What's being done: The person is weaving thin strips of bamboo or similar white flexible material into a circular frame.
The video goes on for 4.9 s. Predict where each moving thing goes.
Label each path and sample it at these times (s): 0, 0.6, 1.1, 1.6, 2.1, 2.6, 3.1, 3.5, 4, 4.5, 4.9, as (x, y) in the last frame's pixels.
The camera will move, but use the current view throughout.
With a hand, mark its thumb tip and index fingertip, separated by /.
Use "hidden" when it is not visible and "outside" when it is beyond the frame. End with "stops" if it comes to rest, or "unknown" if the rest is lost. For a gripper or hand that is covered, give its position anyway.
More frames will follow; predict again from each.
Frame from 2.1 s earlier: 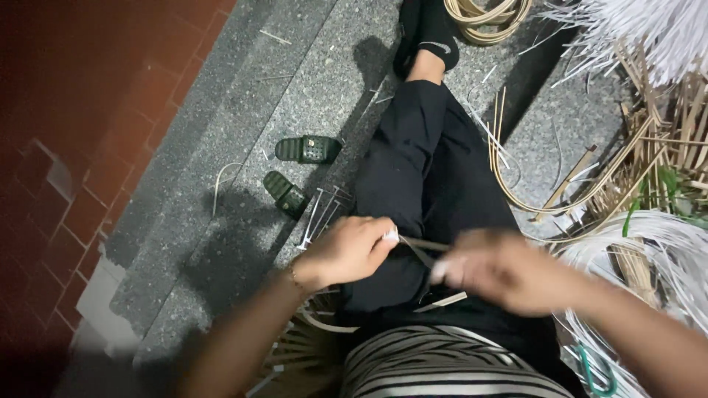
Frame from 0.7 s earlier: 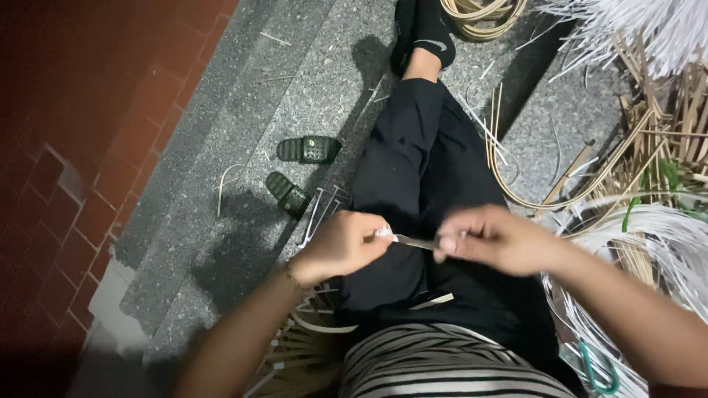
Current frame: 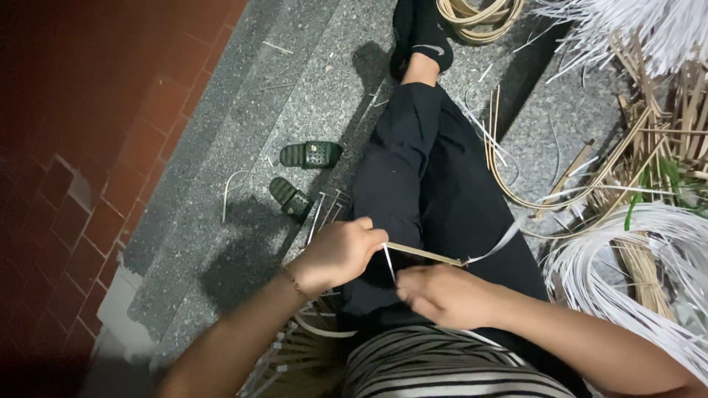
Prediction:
curved bamboo frame with crossbar: (382, 245) (381, 260) (389, 289) (389, 259) (394, 285) (384, 250) (385, 261) (384, 266) (387, 248) stops
white wrapping strip: (392, 272) (392, 263) (402, 285) (401, 263) (427, 239) (421, 255) (410, 236) (412, 239) (409, 278) (409, 275) (424, 265)
left hand: (383, 247)/(379, 246) (389, 264)/(378, 254) (403, 292)/(394, 275) (400, 263)/(395, 259) (404, 292)/(391, 284) (396, 263)/(386, 263) (399, 275)/(386, 263) (400, 275)/(386, 267) (400, 252)/(390, 251) (395, 245)/(386, 248) (400, 251)/(391, 251)
right hand: (409, 303)/(410, 297) (397, 278)/(402, 276) (404, 271)/(400, 281) (409, 279)/(402, 277) (456, 214)/(438, 206) (436, 273)/(431, 271) (428, 224)/(430, 230) (426, 228)/(429, 238) (427, 305)/(431, 308) (430, 310)/(413, 307) (443, 274)/(427, 270)

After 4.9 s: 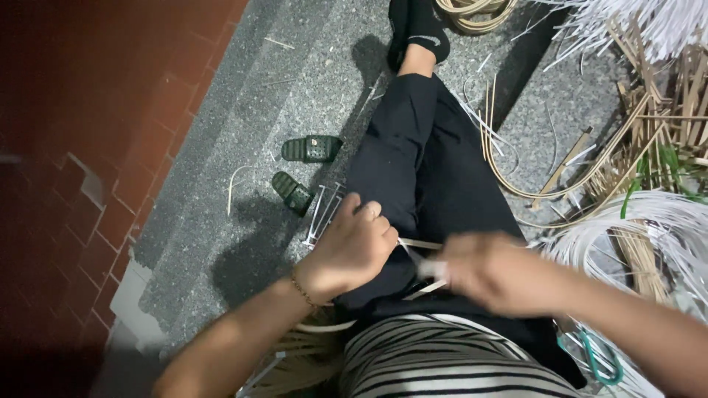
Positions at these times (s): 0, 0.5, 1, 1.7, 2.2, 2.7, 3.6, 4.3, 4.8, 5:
curved bamboo frame with crossbar: (378, 243) (386, 271) (392, 284) (383, 255) (388, 256) (390, 297) (384, 270) (387, 291) (378, 271) (378, 263)
white wrapping strip: (419, 262) (450, 211) (426, 266) (414, 282) (414, 281) (423, 283) (421, 252) (445, 292) (418, 273) (425, 254)
left hand: (395, 247)/(387, 247) (409, 273)/(393, 269) (411, 295)/(404, 288) (403, 253)/(393, 257) (402, 254)/(395, 258) (412, 305)/(404, 297) (411, 279)/(402, 275) (421, 306)/(418, 289) (414, 274)/(413, 271) (415, 275)/(400, 270)
right hand: (438, 271)/(423, 267) (507, 169)/(500, 167) (438, 268)/(442, 272) (436, 308)/(421, 307) (430, 306)/(419, 307) (432, 285)/(433, 291) (434, 255)/(430, 257) (444, 283)/(430, 283) (440, 281)/(434, 284) (446, 259)/(441, 261)

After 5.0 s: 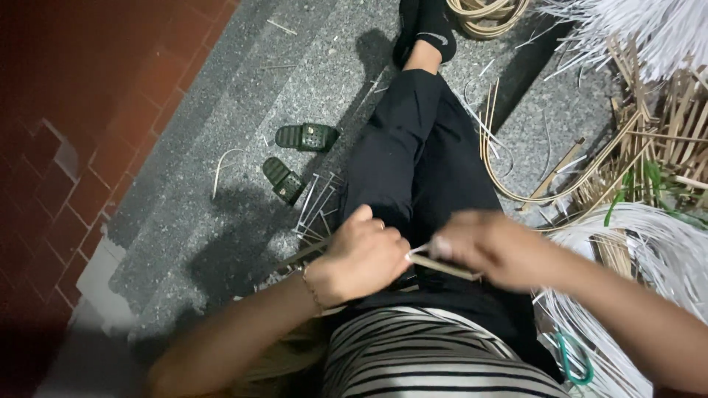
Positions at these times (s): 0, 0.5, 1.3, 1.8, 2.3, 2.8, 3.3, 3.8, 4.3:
curved bamboo frame with crossbar: (374, 255) (369, 249) (372, 258) (372, 274) (374, 262) (374, 263) (373, 263) (372, 268) (369, 270)
white wrapping strip: (421, 249) (421, 263) (426, 233) (432, 281) (421, 274) (421, 284) (421, 283) (421, 277) (430, 256)
left hand: (411, 269)/(396, 264) (401, 254)/(392, 251) (413, 271)/(403, 261) (418, 294)/(411, 286) (416, 261)/(406, 261) (412, 265)/(403, 264) (416, 268)/(408, 266) (420, 278)/(418, 272) (419, 286)/(412, 278)
right hand: (443, 254)/(436, 257) (438, 268)/(431, 264) (442, 243)/(436, 245) (429, 270)/(423, 279) (432, 297)/(432, 299) (442, 317)/(431, 314) (431, 305)/(421, 306) (432, 280)/(422, 286) (444, 255)/(440, 263)

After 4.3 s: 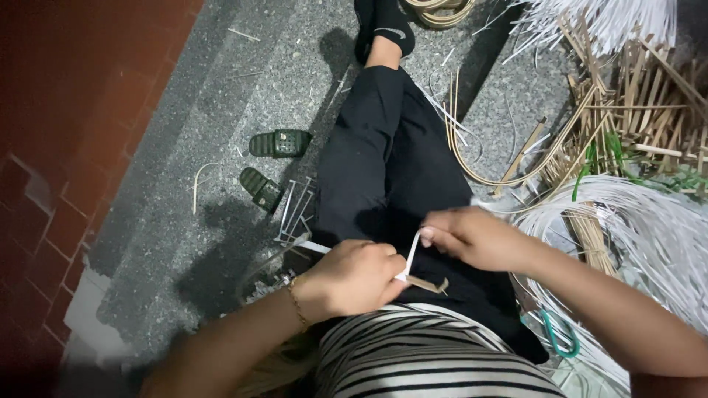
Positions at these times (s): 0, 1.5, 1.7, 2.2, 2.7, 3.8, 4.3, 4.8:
curved bamboo frame with crossbar: (354, 272) (353, 281) (344, 272) (339, 262) (341, 263) (340, 254) (337, 254) (339, 266)
white wrapping strip: (413, 252) (421, 295) (415, 262) (417, 265) (415, 272) (424, 249) (420, 252) (444, 274)
left hand: (403, 283)/(397, 276) (413, 302)/(402, 296) (407, 285)/(395, 283) (405, 268)/(393, 265) (407, 262)/(401, 260) (417, 245)/(409, 244) (409, 244)/(414, 239) (423, 281)/(422, 266)
right hand: (426, 250)/(424, 258) (424, 282)/(430, 296) (430, 272)/(427, 277) (431, 263)/(429, 269) (434, 298)/(416, 294) (436, 278)/(447, 274) (432, 271)/(437, 274) (436, 255)/(436, 275)

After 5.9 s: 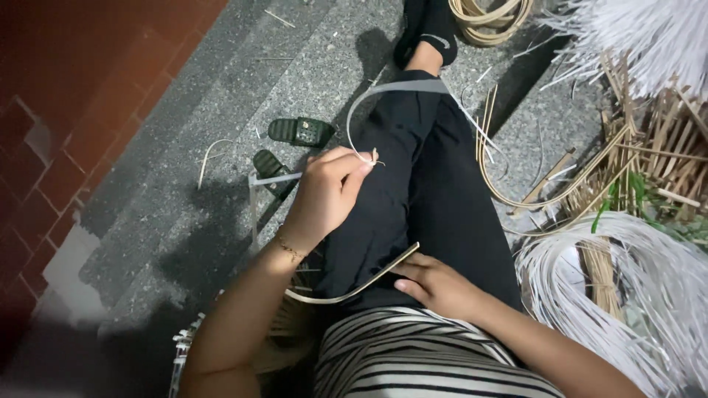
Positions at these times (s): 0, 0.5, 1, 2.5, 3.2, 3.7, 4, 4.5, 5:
curved bamboo frame with crossbar: (321, 238) (345, 240) (345, 236) (348, 265) (356, 261) (354, 262) (353, 266) stops
white wrapping strip: (356, 111) (361, 162) (357, 170) (406, 248) (446, 200) (438, 260) (434, 237) (438, 233) (430, 234)
left hand: (372, 167)/(376, 165) (388, 204)/(399, 192) (410, 214)/(407, 196) (402, 235)/(402, 227) (424, 239)/(435, 237) (431, 239)/(427, 230) (432, 236)/(424, 232) (425, 229)/(423, 219) (424, 256)/(419, 251)
right hand: (400, 285)/(394, 270) (404, 235)/(395, 206) (403, 238)/(395, 215) (417, 295)/(400, 264) (443, 204)/(433, 218) (453, 279)/(435, 257) (440, 226)/(437, 250) (439, 247)/(450, 247) (445, 245)/(430, 246)

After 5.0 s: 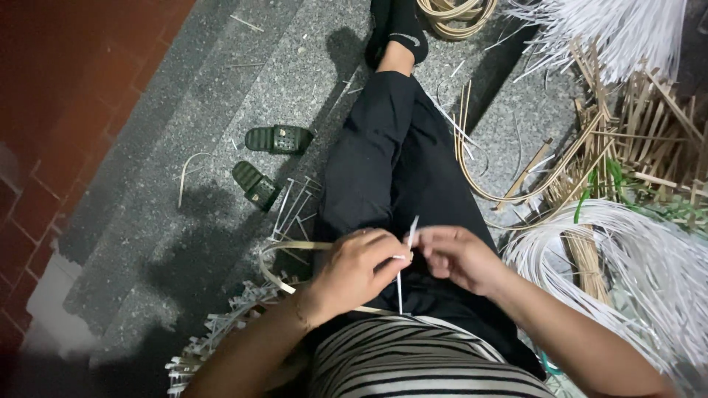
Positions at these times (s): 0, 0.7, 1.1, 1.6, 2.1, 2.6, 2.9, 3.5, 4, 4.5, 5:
curved bamboo frame with crossbar: (334, 279) (333, 276) (331, 274) (330, 274) (331, 274) (334, 275) (331, 275) (329, 275) (332, 264) (388, 179) (413, 180)
white wrapping strip: (412, 235) (424, 224) (411, 229) (412, 242) (413, 232) (402, 236) (398, 239) (385, 254) (384, 260) (424, 191) (473, 230)
teal-handled scissors: (547, 363) (547, 363) (547, 363) (547, 363) (547, 363) (547, 363) (547, 363) (547, 363) (547, 363) (547, 363) outside
left hand: (406, 259)/(401, 255) (401, 253)/(398, 246) (401, 245)/(396, 240) (400, 240)/(399, 233) (406, 244)/(398, 237) (389, 236)/(394, 223) (385, 234)/(396, 222) (375, 231)/(385, 225) (370, 221)/(371, 219) (401, 199)/(404, 188) (459, 270)/(458, 259)
right hand: (427, 244)/(413, 246) (437, 224)/(420, 216) (427, 225)/(420, 230) (423, 244)/(420, 232) (413, 228)/(409, 229) (409, 236)/(401, 228) (398, 239)/(392, 240) (396, 242)/(397, 239) (456, 243)/(456, 237) (529, 366)/(524, 320) outside/(601, 366)

